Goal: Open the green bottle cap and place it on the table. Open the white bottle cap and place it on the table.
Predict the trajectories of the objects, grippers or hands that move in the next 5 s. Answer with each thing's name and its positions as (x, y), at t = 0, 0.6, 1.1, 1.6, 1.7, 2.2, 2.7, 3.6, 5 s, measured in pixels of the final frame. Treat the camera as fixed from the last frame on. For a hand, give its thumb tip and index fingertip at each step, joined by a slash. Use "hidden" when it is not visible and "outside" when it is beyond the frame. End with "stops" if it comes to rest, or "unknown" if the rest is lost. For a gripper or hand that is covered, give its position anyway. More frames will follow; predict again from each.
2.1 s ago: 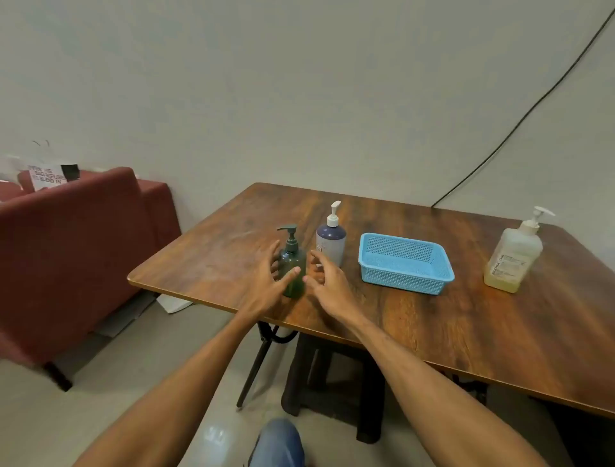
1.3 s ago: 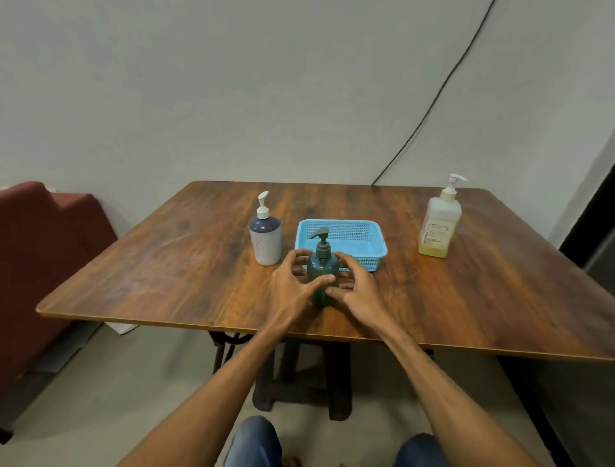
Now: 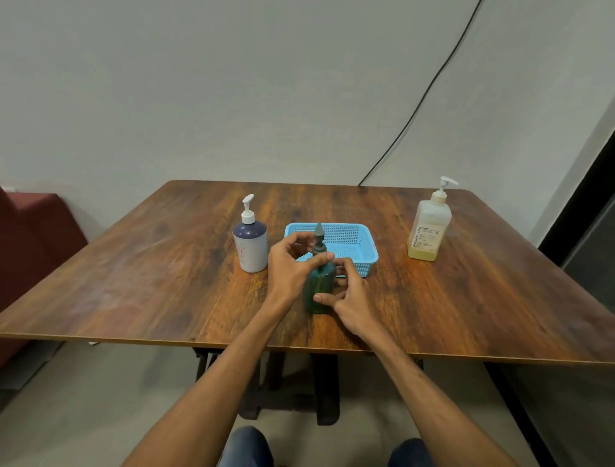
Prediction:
green pump cap with yellow tube: (319, 246) (319, 243) (281, 203) (253, 249) (258, 265) (274, 304) (277, 308) (288, 304) (288, 304)
white bottle with yellow liquid: (429, 229) (429, 229) (429, 229) (429, 229) (429, 229) (429, 229) (429, 229) (429, 229) (426, 241)
left hand: (330, 251)/(318, 238) (333, 246)/(319, 236) (295, 208)/(280, 196) (264, 257)/(255, 241) (270, 274)/(266, 258) (276, 311)/(282, 292) (267, 312)/(283, 297) (329, 246)/(333, 226) (440, 219)/(426, 203)
right hand: (315, 293)/(331, 259) (314, 294)/(330, 260) (313, 296)/(327, 264) (313, 297)/(328, 264) (313, 297)/(328, 265) (313, 296)/(329, 263) (315, 297)/(331, 264) (359, 264)/(377, 239) (423, 245)/(437, 212)

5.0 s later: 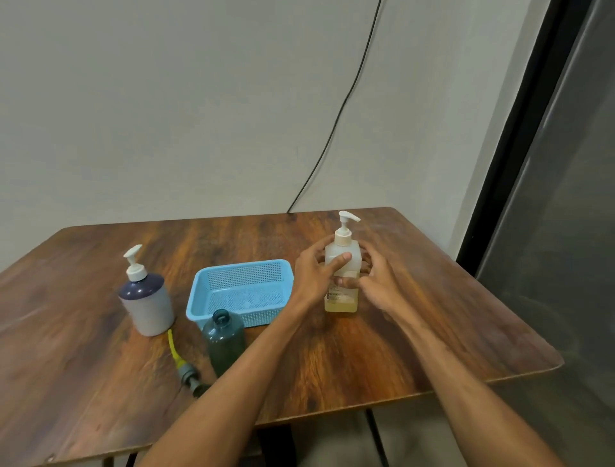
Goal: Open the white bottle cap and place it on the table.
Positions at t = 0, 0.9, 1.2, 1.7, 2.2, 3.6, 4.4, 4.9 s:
white bottle with yellow liquid: (342, 276) (324, 341) stops
white pump cap: (343, 233) (326, 290) stops
left hand: (349, 253)/(337, 236) (329, 298)/(320, 269) (323, 291)/(328, 276) (325, 312)/(314, 276) (324, 315)/(315, 286) stops
right hand: (337, 282)/(349, 244) (322, 354)/(333, 300) (321, 353)/(335, 294) (331, 301)/(333, 279) (327, 301)/(331, 287) (323, 298)/(328, 277) (316, 294)/(324, 285) (316, 291)/(330, 280)

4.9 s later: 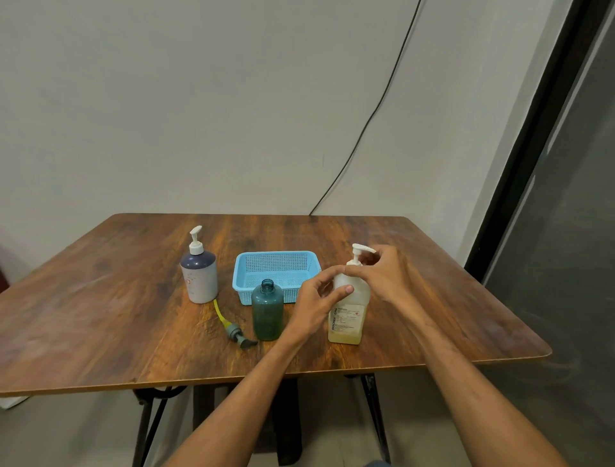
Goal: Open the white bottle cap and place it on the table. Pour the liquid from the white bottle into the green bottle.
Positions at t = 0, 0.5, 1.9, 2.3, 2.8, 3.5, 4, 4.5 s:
white bottle with yellow liquid: (349, 308) (349, 307) (349, 307) (349, 306) (349, 306) (349, 306) (333, 306) (316, 301)
white pump cap: (356, 262) (356, 257) (411, 207) (381, 287) (371, 320) (372, 323) stops
left hand: (351, 286)/(347, 266) (351, 287)/(348, 266) (349, 286)/(344, 267) (348, 287)/(343, 267) (349, 287)/(343, 267) (346, 286)/(333, 263) (284, 304)/(274, 284) (290, 314)/(261, 280)
right hand: (347, 267)/(357, 260) (345, 266)/(355, 260) (405, 210)/(406, 205) (369, 288)/(381, 278) (360, 322)/(372, 318) (342, 319)/(357, 278) (318, 319)/(341, 284) (301, 311)/(322, 277)

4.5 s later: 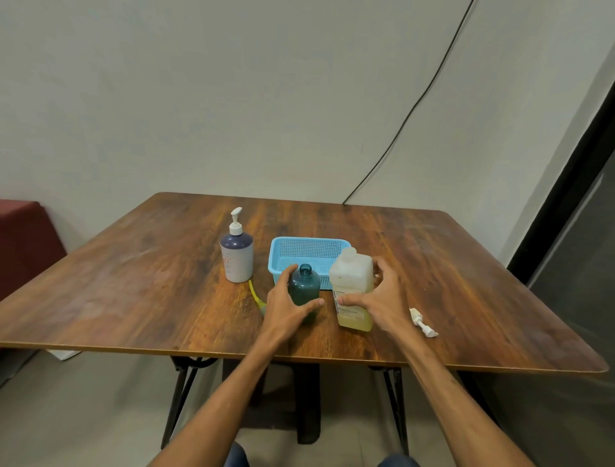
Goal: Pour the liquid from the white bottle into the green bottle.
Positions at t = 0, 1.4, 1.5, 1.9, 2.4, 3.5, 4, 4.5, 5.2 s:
white bottle with yellow liquid: (353, 290) (355, 268) (355, 268) (357, 267) (356, 265) (357, 263) stops
left hand: (325, 301)/(297, 265) (329, 303)/(312, 264) (330, 303)/(313, 264) (330, 303)/(315, 264) (329, 303)/(314, 263) (331, 301)/(314, 260) stops
right hand: (337, 299)/(360, 267) (352, 289)/(357, 249) (356, 287)/(358, 247) (358, 286)/(359, 246) (358, 281)/(356, 242) (359, 280)/(356, 238) stops

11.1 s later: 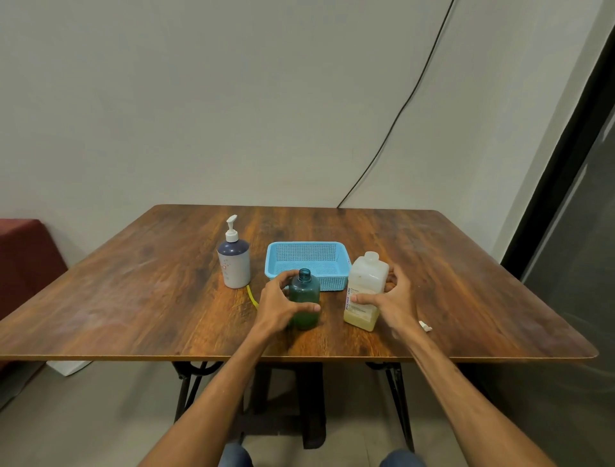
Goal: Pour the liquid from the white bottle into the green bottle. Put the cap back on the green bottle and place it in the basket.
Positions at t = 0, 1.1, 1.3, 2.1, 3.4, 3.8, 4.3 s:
green pump cap with yellow tube: (254, 304) (254, 304) (265, 316) (254, 270) (295, 235) (303, 261) (305, 268)
left hand: (320, 305)/(298, 272) (261, 308)/(272, 291) (251, 320)/(270, 299) (257, 280)/(256, 259) (302, 239)/(291, 229) (308, 268)/(303, 256) (303, 276)/(302, 258)
right hand: (348, 299)/(377, 270) (304, 311)/(327, 285) (289, 321)/(320, 284) (286, 316)/(309, 288) stops

